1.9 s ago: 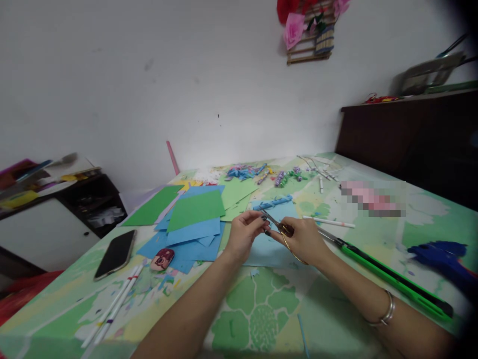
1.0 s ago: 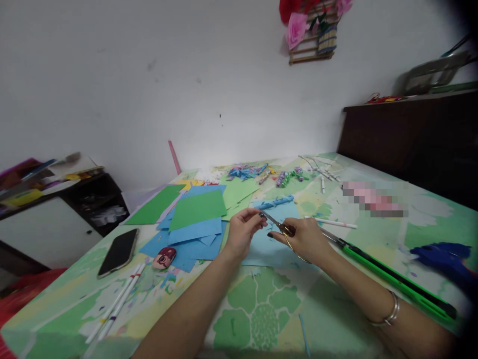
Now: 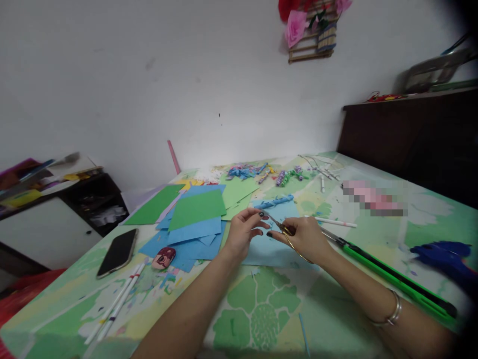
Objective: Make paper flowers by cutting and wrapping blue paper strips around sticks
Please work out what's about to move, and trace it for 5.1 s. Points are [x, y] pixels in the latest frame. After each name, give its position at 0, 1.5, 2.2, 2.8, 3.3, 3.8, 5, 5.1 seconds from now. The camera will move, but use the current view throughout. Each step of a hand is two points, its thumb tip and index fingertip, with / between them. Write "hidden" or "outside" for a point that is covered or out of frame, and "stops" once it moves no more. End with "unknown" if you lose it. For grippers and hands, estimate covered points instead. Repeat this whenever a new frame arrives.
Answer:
tiny blue paper piece: [264, 216] [265, 217] [264, 217] [263, 215] [263, 215] [263, 216] [272, 223] [273, 223]
left hand: [264, 215]/[262, 214] [264, 218]/[264, 216] [263, 217]/[263, 216] [264, 215]/[259, 213] [263, 213]/[256, 212] [263, 213]/[255, 212] [275, 222]/[268, 220] [275, 222]/[269, 221]
right hand: [271, 232]/[292, 240] [271, 233]/[292, 240] [271, 235]/[290, 242] [271, 234]/[291, 241] [272, 234]/[293, 240] [272, 234]/[293, 241] [278, 224]/[272, 222] [278, 224]/[272, 222]

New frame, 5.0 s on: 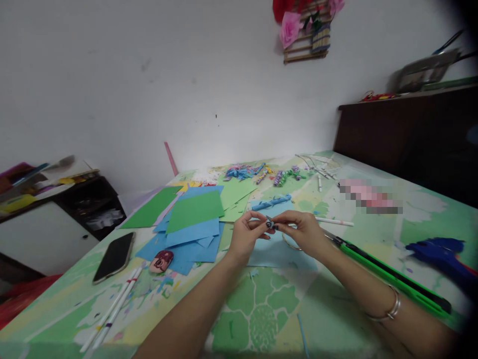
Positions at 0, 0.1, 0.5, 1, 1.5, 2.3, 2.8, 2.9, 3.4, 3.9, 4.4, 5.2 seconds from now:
left hand: [273, 222]/[266, 220] [273, 223]/[267, 221] [276, 227]/[273, 221] [273, 225]/[274, 221] [272, 226]/[274, 222] [272, 226]/[272, 225] [272, 223]/[269, 223] [272, 223]/[269, 224] [275, 227]/[272, 226] [276, 230]/[274, 230] [271, 226]/[269, 225] [245, 231]/[246, 234]
right hand: [276, 225]/[270, 222] [276, 225]/[269, 223] [277, 223]/[269, 222] [278, 224]/[270, 224] [277, 224]/[269, 225] [273, 229]/[266, 225] [276, 222]/[271, 221] [276, 222]/[271, 221] [276, 224]/[275, 227] [276, 228]/[277, 233] [275, 229]/[276, 229] [290, 230]/[289, 229]

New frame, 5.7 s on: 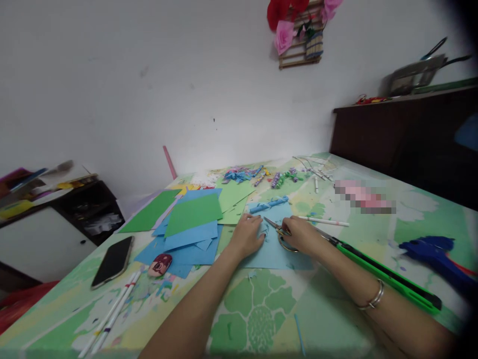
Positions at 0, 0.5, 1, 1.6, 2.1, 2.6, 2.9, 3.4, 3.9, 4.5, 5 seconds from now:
small light blue paper rectangle: [261, 223] [263, 222] [263, 220] [264, 224] [269, 222] [269, 219] [268, 216] [268, 215] [267, 216] [268, 220] [270, 225]
left hand: [264, 234]/[265, 223] [262, 225]/[266, 220] [265, 221]/[263, 217] [262, 217]/[258, 205] [269, 226]/[267, 223] [270, 228]/[265, 225] [270, 228]/[264, 226] [268, 224]/[263, 222] [270, 226]/[265, 226] [270, 229]/[259, 225] [270, 231]/[257, 225]
right hand: [285, 233]/[284, 232] [280, 225]/[274, 220] [273, 234]/[267, 219] [271, 229]/[269, 228] [273, 224]/[272, 224] [274, 225]/[275, 224] [273, 226]/[277, 224] [272, 224]/[277, 224] [273, 226]/[276, 226] [274, 230]/[276, 226] [275, 231]/[279, 224]

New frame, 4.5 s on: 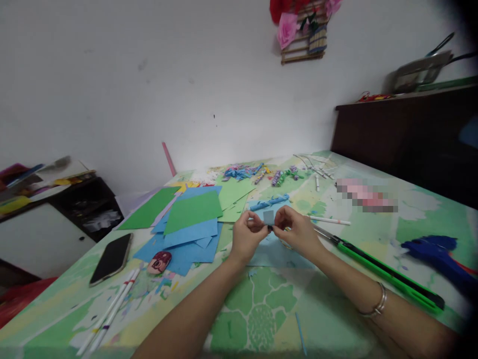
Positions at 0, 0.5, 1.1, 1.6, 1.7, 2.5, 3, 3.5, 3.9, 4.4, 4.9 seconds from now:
small light blue paper rectangle: [269, 218] [271, 223] [261, 217] [257, 209] [256, 208] [262, 214] [262, 221] stops
left hand: [271, 227]/[259, 224] [271, 230]/[258, 223] [261, 226]/[259, 223] [260, 217]/[252, 211] [259, 215]/[249, 209] [262, 223]/[260, 221] stops
right hand: [274, 228]/[277, 224] [276, 229]/[280, 223] [288, 234]/[287, 231] [288, 235]/[285, 221] [286, 232]/[285, 218] [274, 236]/[283, 241] [275, 240]/[288, 243] stops

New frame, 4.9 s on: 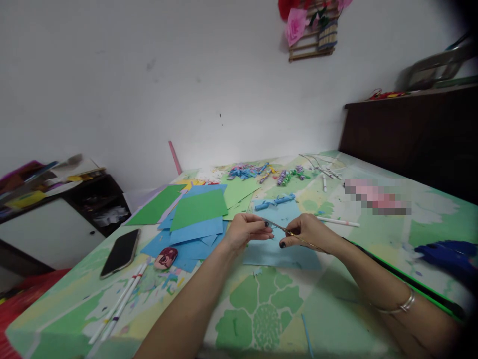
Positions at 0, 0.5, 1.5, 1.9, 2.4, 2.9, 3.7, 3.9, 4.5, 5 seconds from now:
gold-handled scissors: [289, 233] [290, 234] [289, 225] [290, 222] [290, 223] [284, 227] stops
left hand: [267, 225]/[266, 223] [267, 225]/[265, 223] [275, 226]/[281, 224] [274, 223]/[279, 218] [279, 224]/[280, 222] [270, 216]/[270, 216] [273, 219]/[274, 218] [272, 218]/[273, 218] [270, 217]/[270, 217] [269, 218]/[269, 217]
right hand: [281, 244]/[296, 244] [281, 247]/[293, 244] [280, 230]/[282, 235] [280, 227]/[281, 230] [278, 225]/[279, 228] [281, 230]/[288, 236] stops

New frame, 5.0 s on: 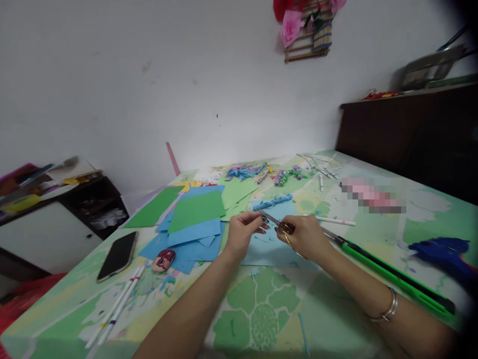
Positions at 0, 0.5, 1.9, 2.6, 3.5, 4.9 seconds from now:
left hand: [266, 218]/[266, 217] [265, 218]/[265, 217] [259, 210]/[262, 213] [267, 219]/[263, 213] [268, 220]/[263, 213] [263, 215]/[259, 212]

